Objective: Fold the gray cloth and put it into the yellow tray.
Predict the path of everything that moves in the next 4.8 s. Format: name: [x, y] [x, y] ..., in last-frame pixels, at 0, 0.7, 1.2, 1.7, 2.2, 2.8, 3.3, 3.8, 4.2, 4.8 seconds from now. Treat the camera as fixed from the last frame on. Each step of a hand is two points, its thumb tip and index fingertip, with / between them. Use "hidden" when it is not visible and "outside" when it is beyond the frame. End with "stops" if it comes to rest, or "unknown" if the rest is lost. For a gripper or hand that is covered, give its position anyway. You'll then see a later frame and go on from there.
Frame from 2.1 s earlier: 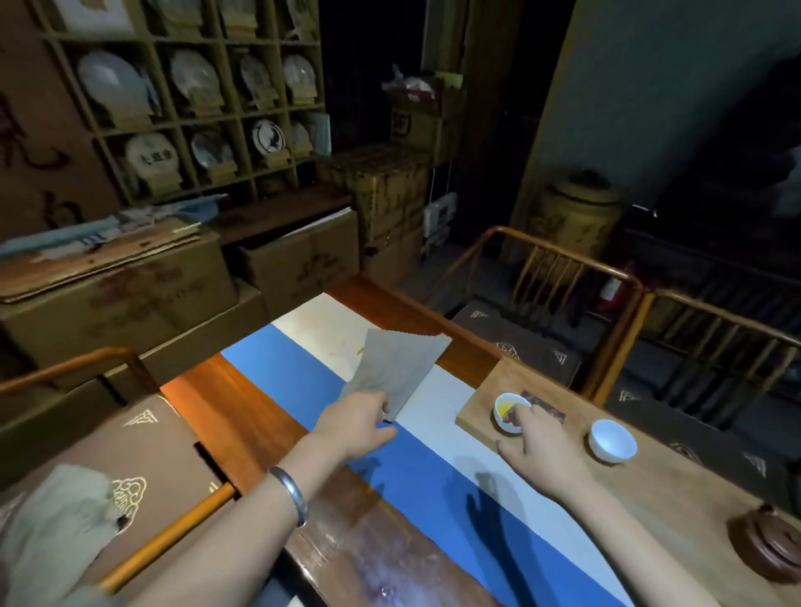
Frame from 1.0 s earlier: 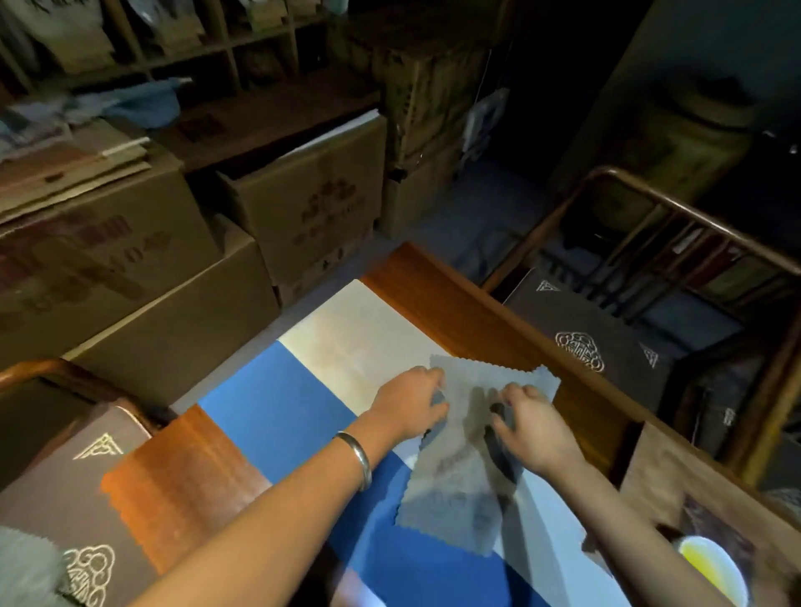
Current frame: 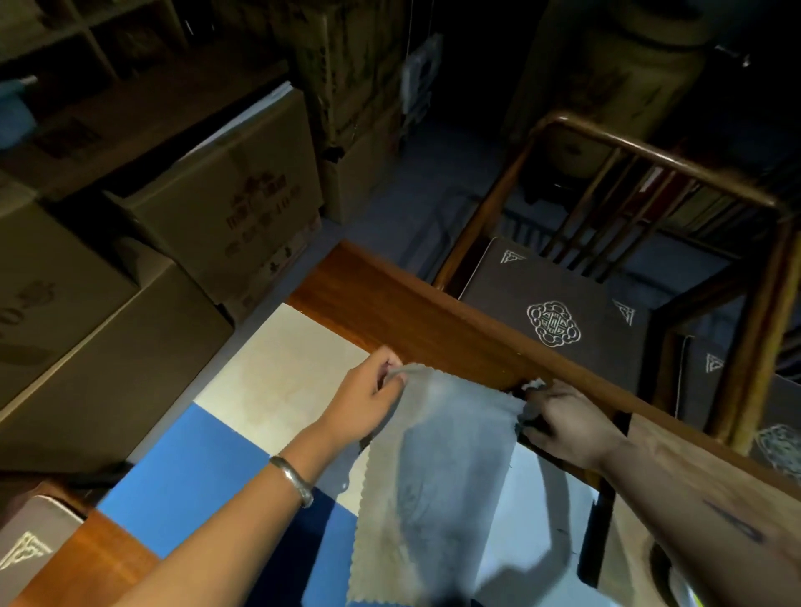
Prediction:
gray cloth: [436, 486] [328, 455] outside outside outside hidden outside outside outside outside
left hand: [408, 370]/[404, 379] [318, 352]/[333, 350] outside/[315, 599] outside unknown
right hand: [519, 425]/[526, 423] [578, 501]/[571, 498] [354, 589]/[350, 525] outside unknown

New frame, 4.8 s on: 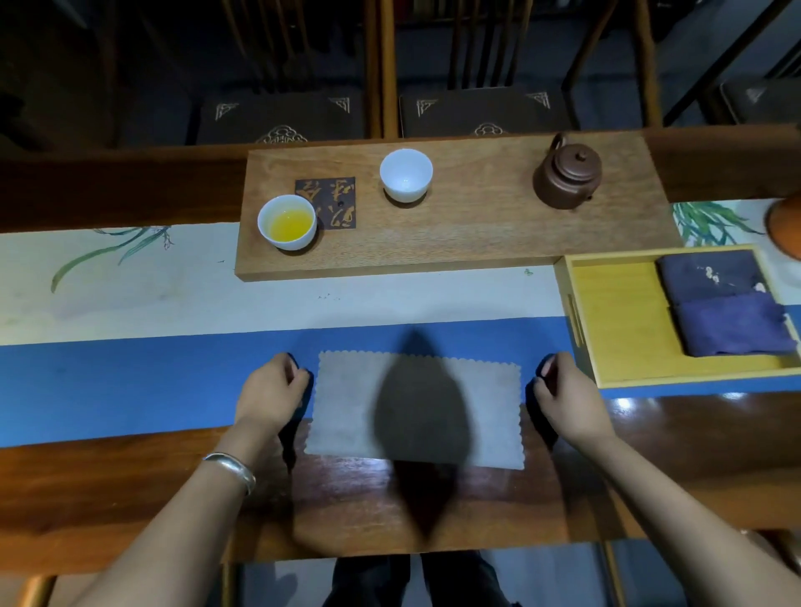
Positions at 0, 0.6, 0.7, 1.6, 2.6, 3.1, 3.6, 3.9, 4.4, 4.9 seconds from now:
gray cloth: [417, 409] [416, 408] [415, 406] [420, 413] [417, 410] [416, 408] [460, 414] [493, 412] [480, 417] [482, 420]
left hand: [301, 369]/[293, 382] [325, 461]/[331, 441] [326, 450]/[331, 439] [330, 380]/[325, 390] [326, 417]/[304, 411] [342, 396]/[326, 377] [459, 420]/[427, 381] [496, 447]/[483, 394] [463, 407]/[435, 400] [458, 408]/[468, 406]
right hand: [542, 379]/[548, 378] [507, 468]/[498, 443] [505, 460]/[498, 441] [519, 408]/[526, 421] [503, 501]/[501, 494] [447, 426]/[440, 410] [456, 400]/[440, 413] [493, 415]/[475, 403] [509, 418]/[515, 427] [511, 418]/[510, 428]

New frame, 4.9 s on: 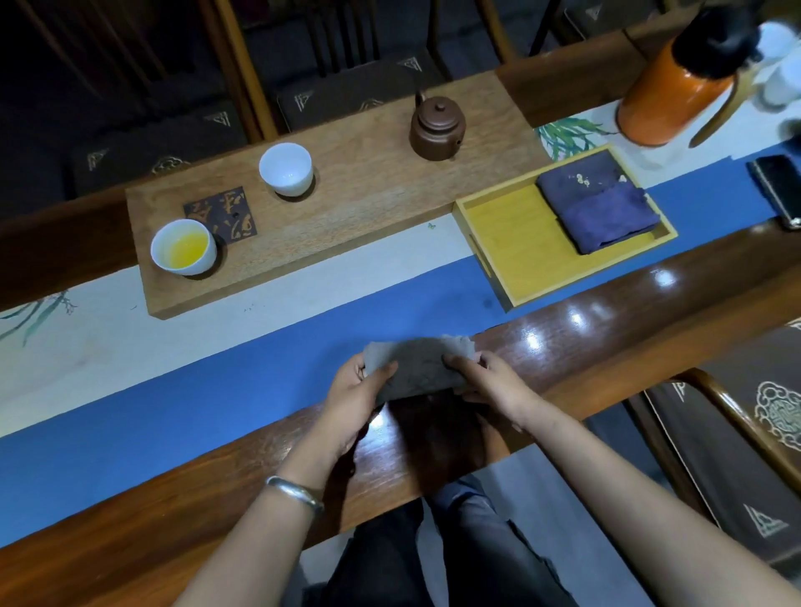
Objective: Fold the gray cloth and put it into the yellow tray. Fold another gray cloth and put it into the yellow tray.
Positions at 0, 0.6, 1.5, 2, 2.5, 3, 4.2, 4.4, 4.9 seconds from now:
gray cloth: [419, 367] [506, 279] [502, 215] [504, 218] [515, 203] stops
left hand: [394, 364]/[404, 359] [473, 273]/[465, 280] [477, 212]/[468, 216] [463, 216]/[460, 220] [341, 277]/[331, 294] outside outside outside outside
right hand: [444, 357]/[450, 366] [554, 274]/[555, 280] [539, 193]/[557, 201] [550, 180]/[555, 184] [486, 203]/[496, 202] outside/[46, 574] outside outside outside

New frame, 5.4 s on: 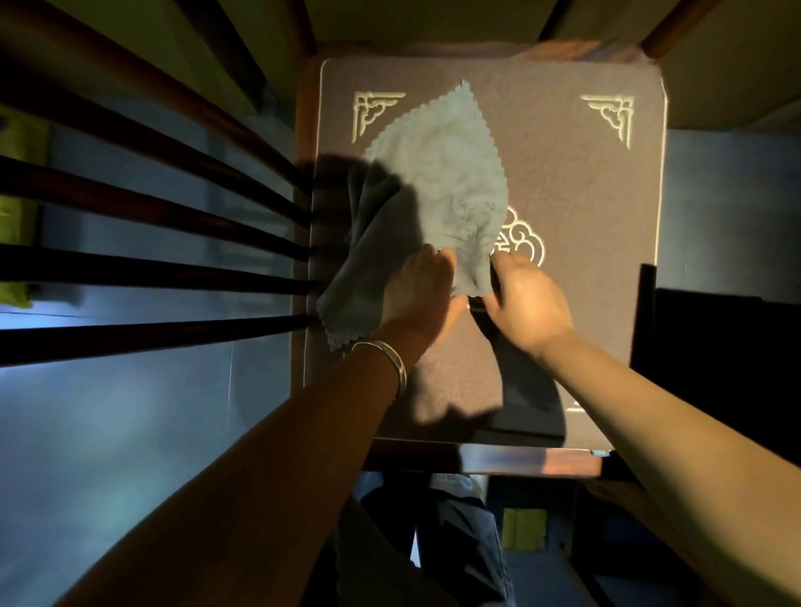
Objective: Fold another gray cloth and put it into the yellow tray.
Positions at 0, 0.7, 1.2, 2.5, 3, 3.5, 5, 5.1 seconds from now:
gray cloth: [423, 213] [475, 224] hidden hidden hidden hidden outside outside
left hand: [460, 285]/[450, 261] [400, 286]/[392, 287] unknown
right hand: [482, 281]/[491, 268] [607, 317]/[612, 303] unknown

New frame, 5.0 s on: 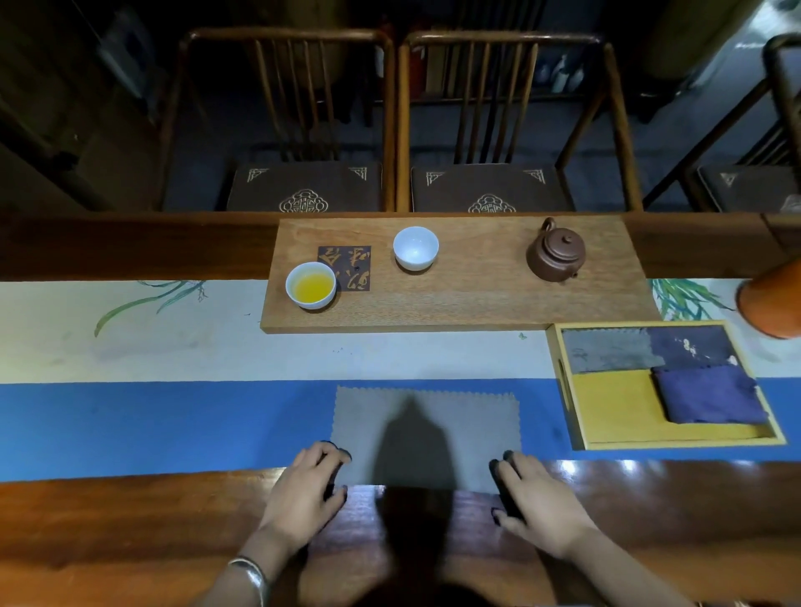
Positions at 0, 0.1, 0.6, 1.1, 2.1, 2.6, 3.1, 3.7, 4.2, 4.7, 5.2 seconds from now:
gray cloth: [425, 439] [426, 440] [428, 467] [424, 442] [422, 442] [425, 441] [445, 438] [500, 430] [479, 442] [514, 446] [598, 408]
left hand: [345, 487]/[350, 461] [343, 470]/[347, 458] [342, 496]/[335, 508] [344, 419]/[337, 434] [331, 458]/[323, 461] [354, 452]/[332, 442] [390, 434]/[382, 414] [473, 441]/[474, 404] [459, 440]/[443, 435] [505, 441]/[503, 427] [561, 400]/[550, 398]
right hand: [494, 506]/[497, 475] [503, 494]/[498, 476] [522, 507]/[525, 506] [510, 412]/[508, 413] [496, 461]/[496, 440] [452, 469]/[448, 448] [450, 455]/[441, 439] [506, 436]/[507, 448] [507, 448]/[530, 458] [545, 451]/[534, 457] [635, 412]/[656, 427]

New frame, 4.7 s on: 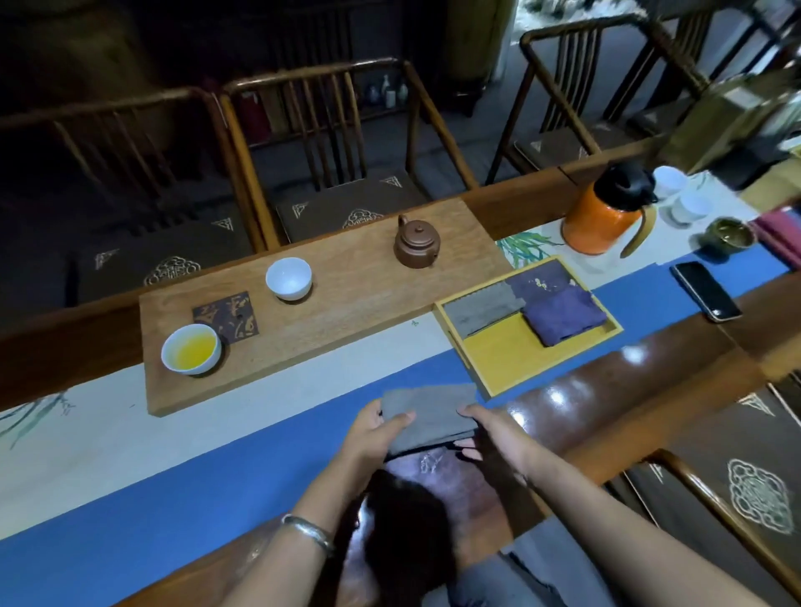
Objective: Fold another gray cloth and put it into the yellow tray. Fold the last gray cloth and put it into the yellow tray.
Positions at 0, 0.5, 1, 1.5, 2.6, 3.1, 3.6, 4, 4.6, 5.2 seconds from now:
gray cloth: [429, 418] [482, 357] [505, 336] [505, 338] hidden hidden hidden hidden hidden hidden
left hand: [417, 416]/[414, 406] [452, 363]/[444, 364] [475, 346]/[474, 352] [469, 348]/[457, 348] outside unknown
right hand: [456, 411]/[450, 420] [510, 348]/[528, 354] [531, 320]/[541, 331] [527, 319]/[531, 323] outside outside outside outside outside outside

